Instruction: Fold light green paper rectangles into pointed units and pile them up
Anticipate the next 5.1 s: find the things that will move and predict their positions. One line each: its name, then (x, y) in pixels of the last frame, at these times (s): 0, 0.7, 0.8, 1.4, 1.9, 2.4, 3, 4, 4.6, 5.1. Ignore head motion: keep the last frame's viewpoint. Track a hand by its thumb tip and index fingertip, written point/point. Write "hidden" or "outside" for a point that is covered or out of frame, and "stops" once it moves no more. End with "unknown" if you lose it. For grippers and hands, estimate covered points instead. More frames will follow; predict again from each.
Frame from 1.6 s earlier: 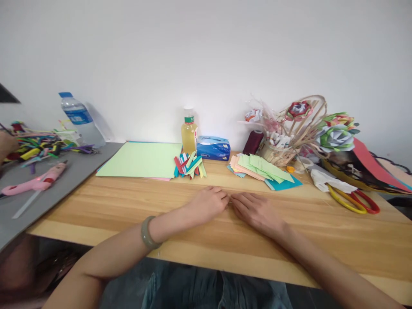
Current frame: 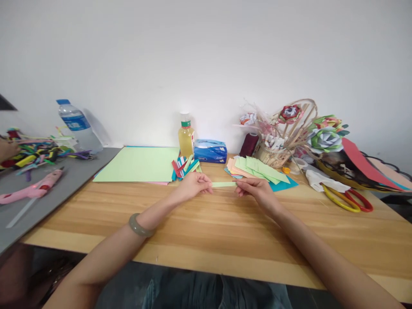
narrow folded light green paper unit: (223, 185) (205, 172) (202, 171) (188, 162) (191, 162) (191, 163) (191, 162) (188, 163) hidden hidden
light green paper rectangle: hidden (261, 167) (261, 168) (260, 165) (260, 165) (260, 166) (265, 172) (226, 208) (222, 211) (223, 210)
left hand: (213, 184)/(213, 187) (179, 156)/(176, 167) (179, 156)/(176, 164) (187, 157)/(187, 163) (189, 159)/(189, 163) (189, 160)/(190, 163) (190, 160)/(191, 163) (215, 215)/(213, 219) (207, 209)/(210, 215) (204, 211)/(206, 211)
right hand: (237, 183)/(234, 188) (271, 180)/(268, 169) (269, 181)/(268, 171) (269, 179)/(268, 172) (266, 180)/(268, 174) (269, 178)/(269, 178) (271, 177)/(271, 179) (236, 216)/(233, 220) (237, 210)/(237, 216) (237, 208)/(238, 208)

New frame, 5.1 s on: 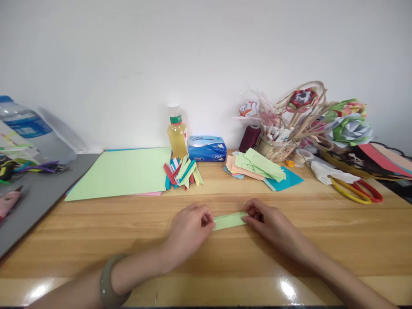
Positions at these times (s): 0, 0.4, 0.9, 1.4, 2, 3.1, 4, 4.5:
light green paper rectangle: (230, 221) (229, 220) (233, 233) (233, 233) (233, 233) (233, 233) (231, 201) (228, 202)
left hand: (208, 223)/(210, 223) (209, 223)/(211, 217) (210, 235)/(212, 233) (209, 232)/(213, 234) (210, 233)/(213, 233) (211, 233)/(222, 235) (208, 217)/(218, 206) (203, 212)/(211, 203)
right hand: (246, 216)/(246, 215) (245, 215)/(249, 217) (252, 228)/(256, 231) (251, 227)/(254, 233) (253, 227)/(254, 233) (253, 227)/(254, 234) (225, 251)/(222, 205) (245, 238)/(240, 200)

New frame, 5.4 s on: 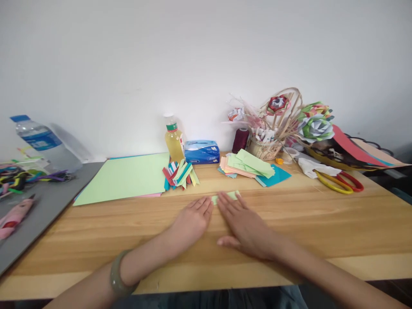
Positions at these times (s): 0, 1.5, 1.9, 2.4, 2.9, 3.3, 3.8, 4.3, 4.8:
light green paper rectangle: (225, 197) (228, 205) (230, 204) (235, 199) (230, 197) (229, 196) stops
left hand: (202, 215)/(211, 205) (215, 202)/(223, 197) (220, 205)/(218, 205) (220, 209)/(226, 207) (219, 212)/(219, 210) (217, 213)/(219, 211) (216, 213)/(218, 215) (215, 213)/(220, 212) (220, 212)/(220, 214)
right hand: (216, 244)/(217, 201) (236, 215)/(231, 214) (245, 207)/(225, 204) (239, 211)/(236, 214) (234, 210)/(231, 210) (232, 209)/(230, 213) (230, 203)/(233, 210) stops

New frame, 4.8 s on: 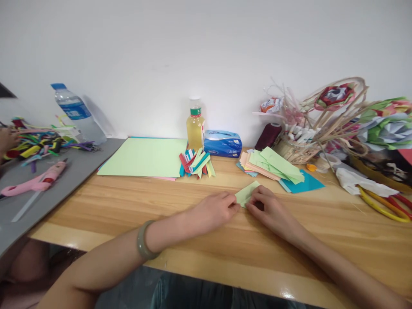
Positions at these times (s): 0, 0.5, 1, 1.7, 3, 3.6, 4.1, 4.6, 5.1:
light green paper rectangle: (247, 193) (246, 193) (247, 194) (246, 206) (254, 223) (255, 223) (256, 224) (256, 222) (250, 206)
left hand: (235, 209)/(234, 211) (236, 212)/(235, 211) (239, 208)/(236, 208) (233, 210)/(233, 207) (234, 211)/(241, 205) (230, 209)/(244, 208) (230, 208)/(243, 207) (230, 208)/(243, 208) (231, 204)/(242, 200)
right hand: (248, 201)/(253, 212) (247, 202)/(255, 211) (251, 204)/(253, 206) (255, 238)/(235, 236) (254, 206)/(247, 205) (254, 207)/(246, 206) (254, 208)/(247, 207) (272, 212)/(259, 213) (264, 214)/(255, 215)

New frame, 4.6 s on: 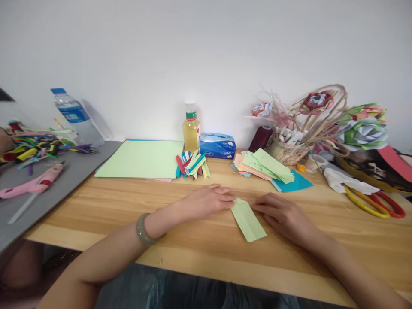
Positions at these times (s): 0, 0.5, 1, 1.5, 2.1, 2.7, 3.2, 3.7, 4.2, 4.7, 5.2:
light green paper rectangle: (248, 220) (242, 204) (242, 198) (240, 196) (239, 196) (241, 197) (238, 203) (241, 218) stops
left hand: (224, 206)/(236, 207) (225, 203)/(235, 199) (229, 213)/(231, 211) (229, 214)/(227, 216) (227, 214)/(228, 216) (234, 216)/(233, 214) (225, 204)/(225, 202) (226, 210)/(230, 208) (227, 210)/(233, 208) stops
right hand: (263, 210)/(252, 211) (256, 212)/(247, 213) (250, 211)/(244, 214) (244, 206)/(246, 212) (245, 205)/(247, 211) (250, 205)/(251, 208) (246, 227)/(233, 222) (248, 205)/(244, 207) (243, 201)/(241, 201) (244, 200)/(244, 204) (244, 203)/(241, 207)

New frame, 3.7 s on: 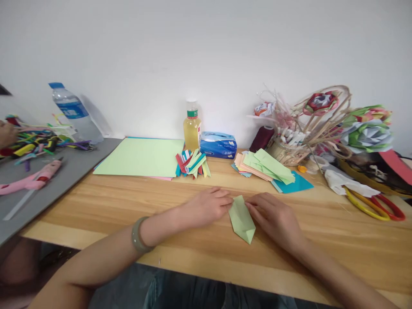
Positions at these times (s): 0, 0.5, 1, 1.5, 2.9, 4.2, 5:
light green paper rectangle: (241, 219) (244, 219) (243, 220) (242, 221) (243, 221) (237, 203) (239, 203)
right hand: (248, 206)/(244, 207) (243, 201)/(242, 201) (244, 200)/(244, 204) (244, 203)/(241, 207) (260, 207)/(245, 207) (255, 208)/(250, 210) (255, 209)/(253, 211)

